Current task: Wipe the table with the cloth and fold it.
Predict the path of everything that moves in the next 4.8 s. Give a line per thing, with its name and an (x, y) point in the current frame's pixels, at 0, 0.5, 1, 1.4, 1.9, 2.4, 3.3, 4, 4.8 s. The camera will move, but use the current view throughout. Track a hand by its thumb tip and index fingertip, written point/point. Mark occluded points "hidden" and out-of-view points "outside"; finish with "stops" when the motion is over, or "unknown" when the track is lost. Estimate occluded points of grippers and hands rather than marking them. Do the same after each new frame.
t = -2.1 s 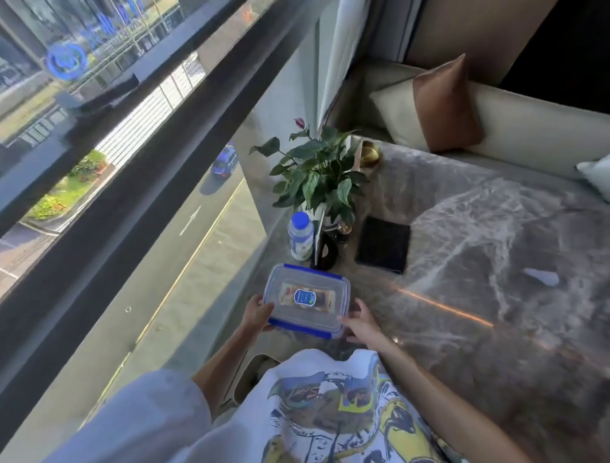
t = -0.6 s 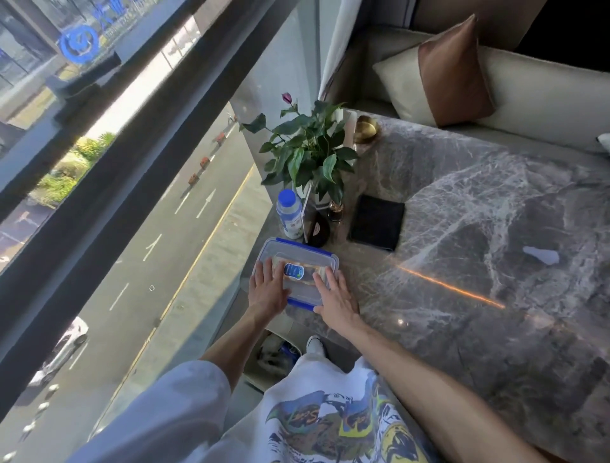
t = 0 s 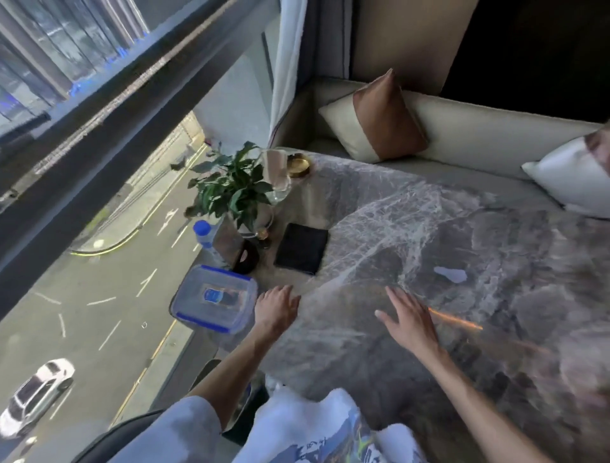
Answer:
dark folded cloth: (301, 248) (301, 248) (305, 241) (341, 245) (470, 292) (532, 272) (454, 274) (442, 271) (416, 254)
left hand: (298, 294)/(292, 285) (286, 249)/(280, 252) (294, 239)/(295, 243) (360, 251)/(363, 247) (456, 308)/(459, 299) (378, 283)/(364, 265) (374, 291)/(366, 267) stops
right hand: (378, 311)/(389, 285) (317, 269)/(323, 246) (305, 239)/(315, 242) (372, 223)/(346, 237) (489, 284)/(466, 283) (523, 269)/(529, 270) (428, 259)/(437, 261) (419, 252)/(433, 243) (397, 243)/(405, 230)

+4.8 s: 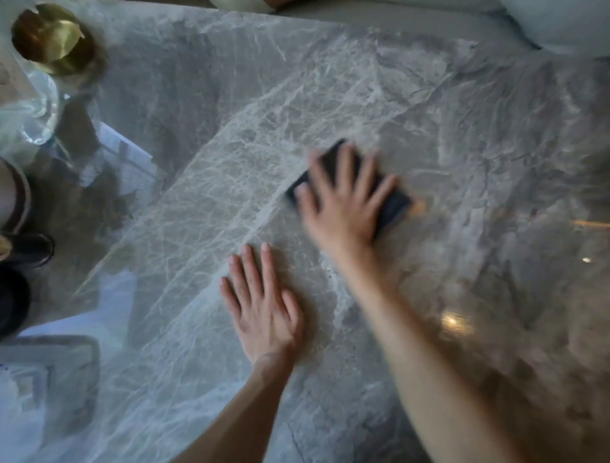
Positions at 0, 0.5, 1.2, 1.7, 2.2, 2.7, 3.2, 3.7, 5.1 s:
dark folded cloth: (347, 194) (354, 187) (443, 340) (384, 324) (378, 346) (382, 345) (403, 394) (389, 407) (359, 436)
left hand: (283, 296)/(259, 250) (282, 295)/(260, 249) (279, 294)/(259, 250) (280, 294)/(260, 249) (280, 291)/(261, 250) (282, 293)/(262, 249) (280, 291)/(261, 250) (280, 292)/(260, 251) outside/(198, 396)
right hand: (308, 189)/(320, 155) (319, 181)/(330, 150) (398, 337)/(406, 299) (341, 330)/(344, 290) (334, 360)/(325, 323) (350, 372)/(329, 338) (377, 432)/(349, 402) (376, 449)/(344, 428) outside/(313, 450)

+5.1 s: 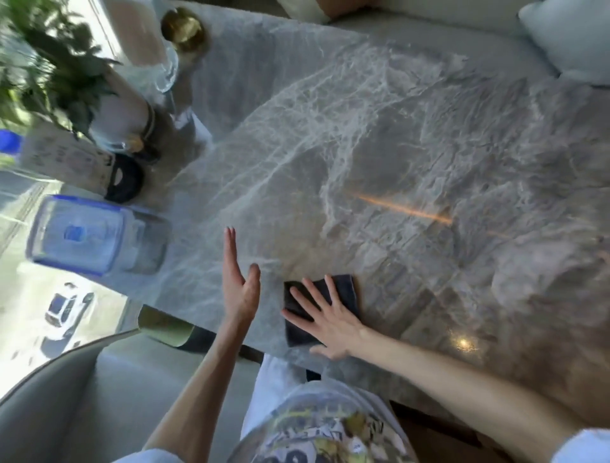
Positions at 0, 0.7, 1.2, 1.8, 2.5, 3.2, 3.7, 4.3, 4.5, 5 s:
dark folded cloth: (321, 309) (335, 363) (303, 266) (180, 170) (181, 143) (190, 151) (201, 156) stops
left hand: (257, 256)/(230, 231) (291, 317)/(292, 299) (268, 256)/(271, 255) (149, 158)/(163, 153) (152, 176)/(160, 172) (158, 169)/(160, 179) (188, 176)/(195, 148) (198, 197)/(210, 166) (201, 199)/(212, 169) (204, 202)/(215, 169)
right hand: (314, 353)/(289, 304) (340, 352)/(322, 340) (307, 262)/(300, 245) (189, 169)/(196, 163) (217, 187)/(225, 186) (204, 177)/(203, 181) (205, 177)/(207, 138) (222, 127)/(232, 122) (220, 129)/(228, 129) (219, 134)/(229, 132)

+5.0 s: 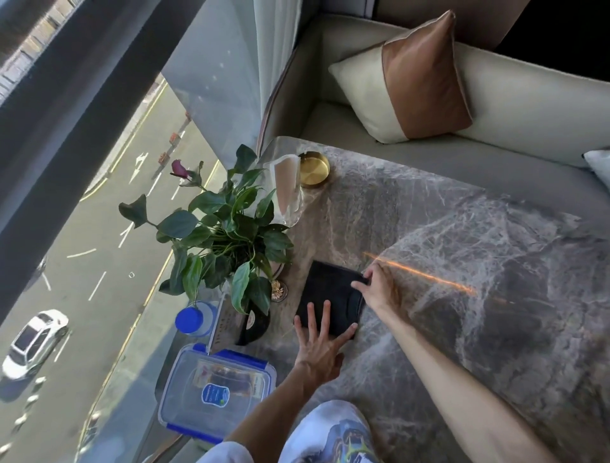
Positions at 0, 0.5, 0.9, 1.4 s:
right hand: (356, 281)/(365, 279) (354, 295)/(362, 311) (361, 300)/(362, 302) (378, 334)/(378, 312)

